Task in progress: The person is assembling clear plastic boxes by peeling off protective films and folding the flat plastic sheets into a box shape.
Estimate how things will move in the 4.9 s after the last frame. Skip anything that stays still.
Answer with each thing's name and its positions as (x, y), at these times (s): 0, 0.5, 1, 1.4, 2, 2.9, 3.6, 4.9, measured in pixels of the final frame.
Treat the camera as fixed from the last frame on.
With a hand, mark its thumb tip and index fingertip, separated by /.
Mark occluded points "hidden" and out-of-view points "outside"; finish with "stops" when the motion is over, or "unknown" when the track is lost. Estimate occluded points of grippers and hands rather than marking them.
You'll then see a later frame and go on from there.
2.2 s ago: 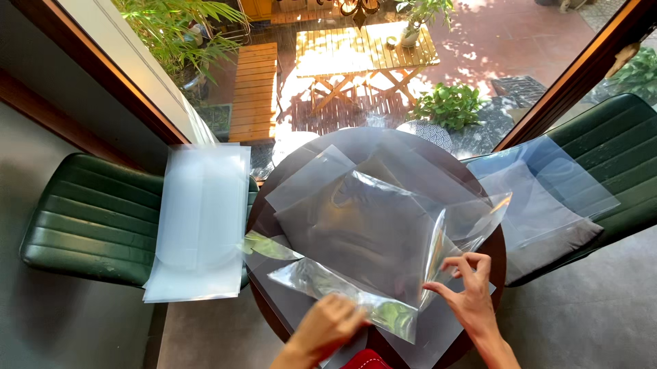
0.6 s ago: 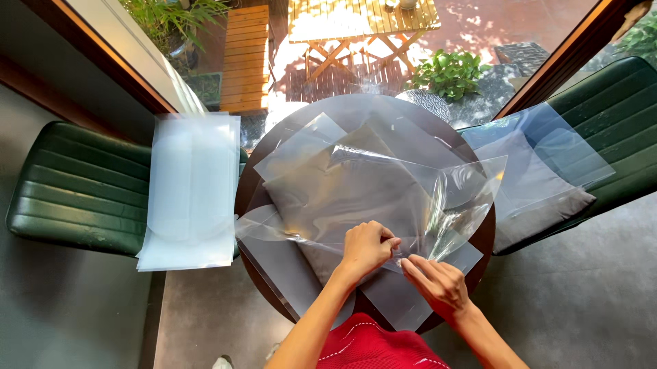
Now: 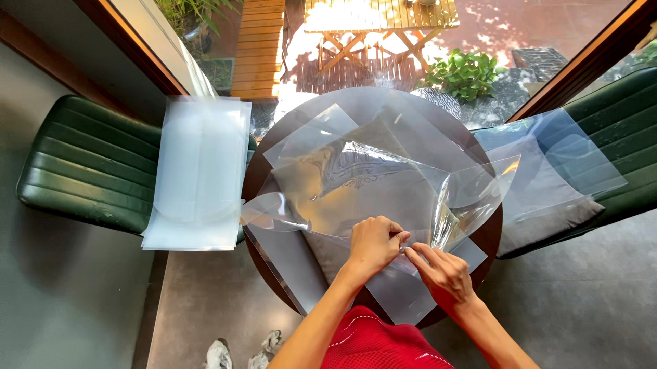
clear plastic box sheet: (378, 200) (378, 201) (376, 199) (377, 201) (378, 201) (380, 202) (385, 204) (390, 207)
left hand: (407, 233)/(404, 238) (407, 237)/(405, 240) (407, 238)/(404, 241) (405, 245)/(402, 252) (404, 241)/(405, 249) (404, 249)/(407, 252) (402, 254)/(395, 263) (406, 261)/(416, 256)
right hand: (426, 252)/(410, 251) (423, 254)/(410, 256) (411, 257)/(407, 253) (412, 251)/(404, 253) (407, 257)/(407, 248) (414, 260)/(408, 252) (417, 254)/(418, 261) (418, 251)/(422, 236)

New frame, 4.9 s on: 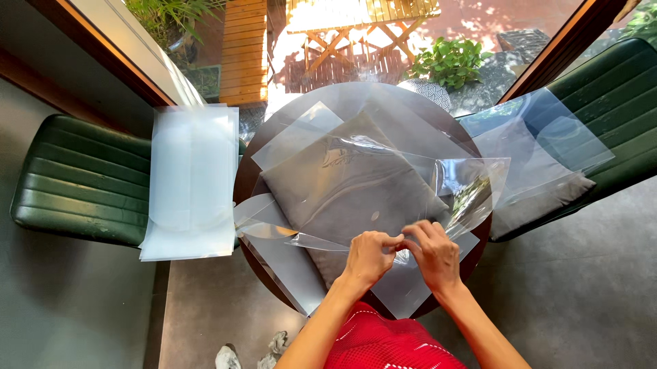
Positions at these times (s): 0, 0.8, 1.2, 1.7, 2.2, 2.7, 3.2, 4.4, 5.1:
clear plastic box sheet: (374, 197) (380, 197) (373, 182) (346, 181) (341, 187) (347, 180) stops
left hand: (393, 248)/(403, 244) (395, 265)/(397, 273) (395, 253)/(399, 234) (238, 279)/(207, 269) (241, 256)/(237, 247) (332, 244)/(322, 247) (345, 237)/(339, 245) (348, 255)/(364, 241) (354, 252)/(362, 241)
right hand: (404, 238)/(407, 222) (467, 217)/(459, 216) (461, 174)/(454, 160) (402, 189)/(408, 168) (332, 222)/(337, 225) (339, 224)/(344, 230) (358, 235)/(352, 241) (371, 256)/(367, 249) (371, 250)/(364, 246)

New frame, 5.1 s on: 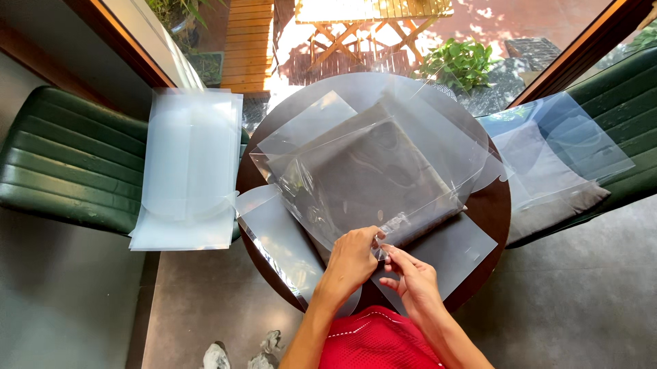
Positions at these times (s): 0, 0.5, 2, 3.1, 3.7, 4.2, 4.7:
left hand: (372, 251)/(382, 240) (375, 249)/(383, 241) (373, 236)/(378, 234) (369, 242)/(385, 236) (386, 242)/(385, 244) (383, 243)/(381, 246) (380, 240)/(385, 240)
right hand: (391, 250)/(383, 245) (387, 248)/(379, 246) (384, 242)/(382, 240) (381, 237)/(381, 245) (390, 243)/(395, 235) (388, 244)/(384, 240) (398, 241)/(384, 240)

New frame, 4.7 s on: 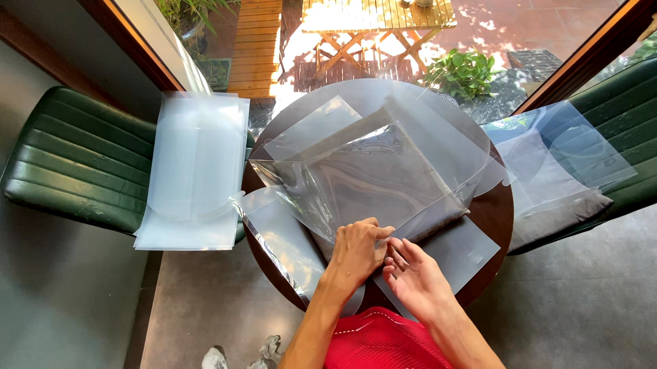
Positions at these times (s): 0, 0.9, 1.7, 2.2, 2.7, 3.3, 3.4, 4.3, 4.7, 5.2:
clear plastic box sheet: (374, 178) (370, 175) (366, 194) (368, 216) (368, 216) (378, 206) (380, 204) (383, 187) (385, 153) (381, 179)
left hand: (384, 239)/(389, 240) (377, 235)/(380, 244) (396, 263)/(412, 247) (300, 223)/(297, 211) (287, 246)/(271, 217) (321, 241)/(333, 215) (320, 236)/(315, 226) (352, 199)/(344, 193) (348, 112)/(337, 107) (367, 187)/(361, 184)
right hand: (402, 241)/(388, 240) (394, 234)/(386, 236) (422, 226)/(425, 196) (459, 192)/(452, 182) (440, 151)/(438, 148) (370, 310)/(362, 286) (375, 297)/(364, 287) (492, 218)/(484, 207) (471, 153)/(464, 151) (451, 188)/(441, 184)

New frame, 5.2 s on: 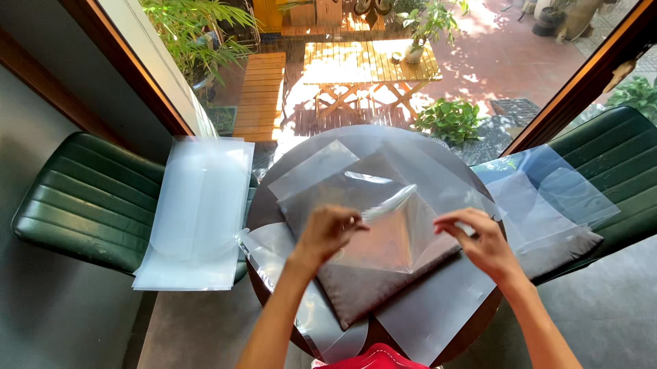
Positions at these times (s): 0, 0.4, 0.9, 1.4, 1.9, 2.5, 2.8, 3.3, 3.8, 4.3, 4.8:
clear plastic box sheet: (380, 215) (378, 223) (379, 223) (364, 226) (352, 231) (348, 231) (353, 232) stops
left hand: (367, 224)/(361, 221) (391, 238)/(368, 246) (391, 238)/(381, 245) (397, 256)/(386, 267) (396, 262)/(389, 268) (395, 263)/(379, 276) (394, 263)/(380, 275) (388, 261)/(379, 275) (388, 271)/(394, 277) (390, 267)/(389, 282) (372, 282)/(380, 288)
right hand: (444, 224)/(434, 221) (451, 280)/(441, 278) (450, 283)/(442, 281) (400, 276)/(398, 276) (389, 287)/(390, 287) (394, 276)/(391, 281) (396, 275)/(393, 282) (398, 273)/(390, 278) (396, 278)/(394, 281) (395, 276)/(395, 283) (391, 271)/(392, 274)

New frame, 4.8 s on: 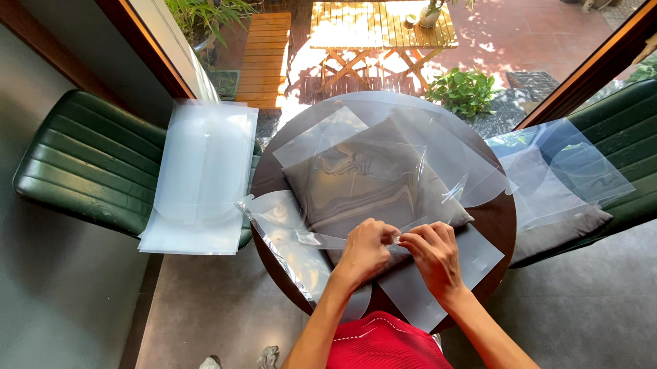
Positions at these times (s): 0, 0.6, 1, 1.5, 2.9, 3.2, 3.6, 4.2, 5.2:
clear plastic box sheet: (372, 193) (372, 191) (374, 190) (373, 189) (374, 188) (374, 188) (375, 188) (375, 191) (373, 178)
left hand: (381, 248)/(389, 254) (383, 244)/(402, 241) (387, 243)/(405, 242) (385, 233)/(399, 228) (385, 231)/(399, 224) (387, 232)/(400, 224) (398, 234)/(407, 221) (405, 240)/(412, 244) (256, 231)/(277, 213)
right hand: (401, 238)/(402, 241) (402, 245)/(407, 252) (402, 236)/(404, 241) (409, 241)/(401, 232) (413, 231)/(399, 227) (413, 227)/(400, 226) (405, 224)/(422, 210) (457, 204)/(484, 185) (354, 226)/(354, 218)

